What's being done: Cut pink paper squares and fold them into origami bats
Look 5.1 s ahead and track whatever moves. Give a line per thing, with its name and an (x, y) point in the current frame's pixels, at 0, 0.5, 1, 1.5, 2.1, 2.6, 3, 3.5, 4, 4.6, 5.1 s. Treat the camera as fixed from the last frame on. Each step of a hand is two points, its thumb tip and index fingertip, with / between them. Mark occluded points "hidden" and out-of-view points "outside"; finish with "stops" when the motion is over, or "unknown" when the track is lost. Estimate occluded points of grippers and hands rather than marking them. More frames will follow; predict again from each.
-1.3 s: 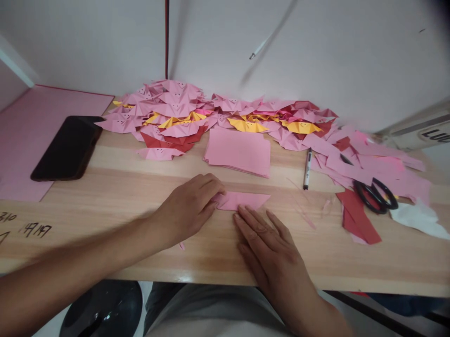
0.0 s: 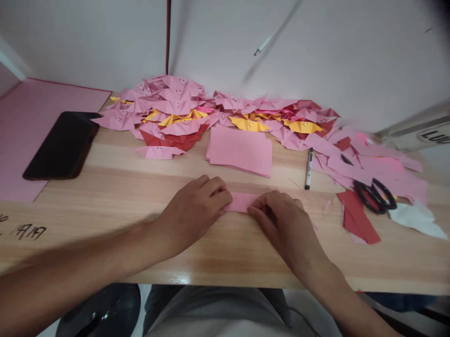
folded pink paper strip: (240, 201) (239, 201) (241, 201) (241, 201) (239, 202) (239, 201) (239, 202) (238, 202) (239, 201) (238, 206) (238, 210)
left hand: (227, 205)/(227, 206) (225, 208)/(240, 205) (225, 211)/(238, 206) (226, 211)/(234, 208) (214, 220)/(228, 213) (213, 225)/(228, 214) (214, 225)/(228, 215) (215, 225)/(229, 215) (214, 225)/(228, 214) (232, 215)/(225, 202) (237, 222)/(227, 208)
right hand: (252, 208)/(257, 215) (252, 207)/(259, 213) (259, 216)/(255, 208) (254, 234)/(243, 210) (258, 233)/(250, 210) (231, 243)/(227, 209) (254, 238)/(250, 205) (247, 238)/(243, 204) (232, 247)/(227, 209) (244, 213)/(244, 201) (241, 217)/(247, 210)

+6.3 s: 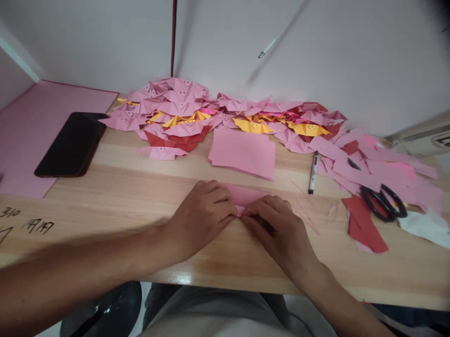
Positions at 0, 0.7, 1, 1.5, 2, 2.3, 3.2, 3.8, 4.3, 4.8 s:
left hand: (239, 213)/(236, 218) (235, 209)/(230, 213) (235, 210)/(230, 213) (235, 208)/(229, 212) (233, 212)/(236, 214) (230, 218)/(236, 218) (229, 220)/(230, 221) (230, 219)/(229, 222) (233, 214)/(234, 209) (233, 207)/(231, 209)
right hand: (247, 215)/(245, 220) (245, 212)/(249, 220) (246, 213)/(248, 220) (247, 210)/(250, 220) (248, 212)/(248, 216) (252, 212)/(248, 215) (249, 240)/(241, 216) (249, 238)/(239, 214) (251, 224)/(242, 211) (250, 211)/(243, 203)

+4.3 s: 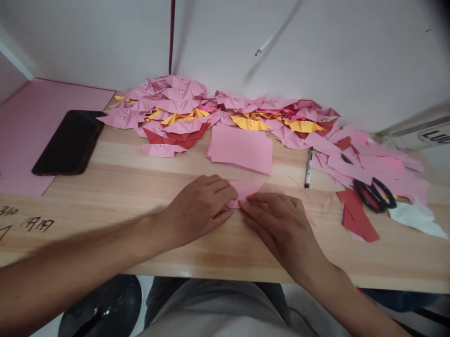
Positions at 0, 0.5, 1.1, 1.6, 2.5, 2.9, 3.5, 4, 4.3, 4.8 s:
folded pink paper strip: (239, 192) (238, 187) (234, 188) (233, 187) (233, 188) (234, 186) (233, 187) (230, 186) stops
left hand: (233, 207)/(233, 204) (233, 201)/(231, 204) (227, 191)/(223, 196) (222, 189)/(223, 191) (218, 197)/(227, 192) (220, 199)/(233, 190) (219, 204)/(232, 191) (219, 207)/(229, 193) (217, 206)/(230, 190) (214, 207)/(223, 199)
right hand: (250, 217)/(241, 205) (249, 205)/(243, 198) (244, 186)/(246, 195) (244, 183)/(247, 192) (246, 183)/(248, 188) (248, 180)/(248, 184) (238, 220)/(238, 187) (229, 224)/(228, 189) (232, 224)/(232, 191) (235, 224)/(237, 191)

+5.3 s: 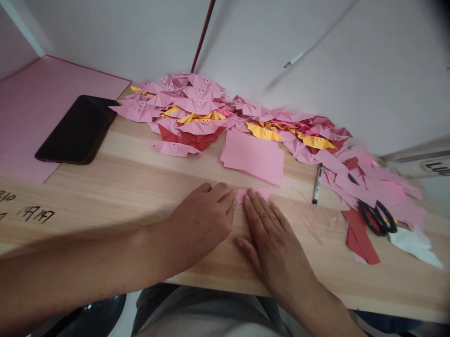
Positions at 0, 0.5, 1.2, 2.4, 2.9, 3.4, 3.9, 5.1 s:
left hand: (225, 215)/(236, 205) (225, 215)/(232, 207) (225, 214)/(234, 207) (226, 212)/(234, 206) (228, 213)/(237, 204) (225, 214)/(233, 207) (227, 215)/(235, 206) (221, 215)/(225, 211)
right hand: (239, 234)/(244, 199) (238, 230)/(240, 194) (247, 226)/(249, 193) (250, 225)/(253, 193) (235, 235)/(235, 198) (247, 225)/(252, 194) (235, 237)/(237, 197) (237, 226)/(240, 191)

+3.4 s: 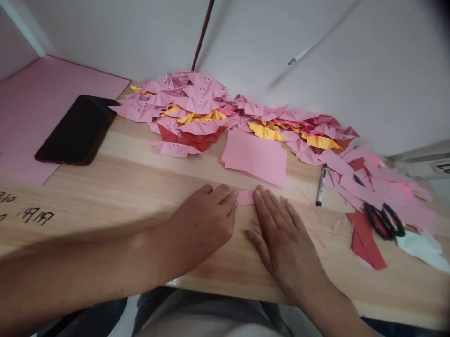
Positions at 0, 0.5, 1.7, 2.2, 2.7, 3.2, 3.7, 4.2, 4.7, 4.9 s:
left hand: (226, 216)/(234, 209) (228, 217)/(236, 208) (222, 217)/(226, 213) (225, 217)/(225, 213) (224, 217)/(226, 212) (223, 219)/(223, 217) (224, 218)/(226, 213) stops
right hand: (249, 228)/(254, 195) (236, 240)/(238, 200) (238, 229)/(241, 193) (240, 233)/(249, 194) (246, 239)/(256, 201) (232, 251)/(236, 206) (242, 237)/(247, 198) (249, 222)/(257, 189) (230, 239)/(235, 198) (239, 231)/(244, 193)

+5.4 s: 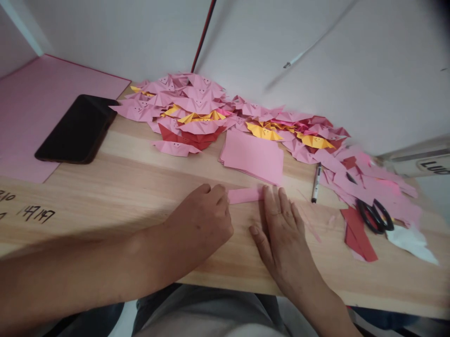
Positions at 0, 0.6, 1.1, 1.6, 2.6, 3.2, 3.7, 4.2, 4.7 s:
folded pink paper strip: (240, 196) (239, 195) (238, 195) (239, 195) (249, 203) (249, 216) (270, 193) (272, 193) (267, 216)
left hand: (224, 214)/(224, 208) (221, 214)/(224, 210) (223, 216)/(225, 211) (223, 211)/(228, 206) (230, 241)/(235, 207) (233, 221)/(236, 215) unknown
right hand: (252, 224)/(263, 190) (242, 224)/(248, 188) (233, 237)/(236, 196) (245, 226)/(255, 191) (251, 241)/(255, 208) (261, 246)/(258, 215) (275, 202)/(278, 212) (292, 204)/(274, 203) (284, 211)/(277, 180)

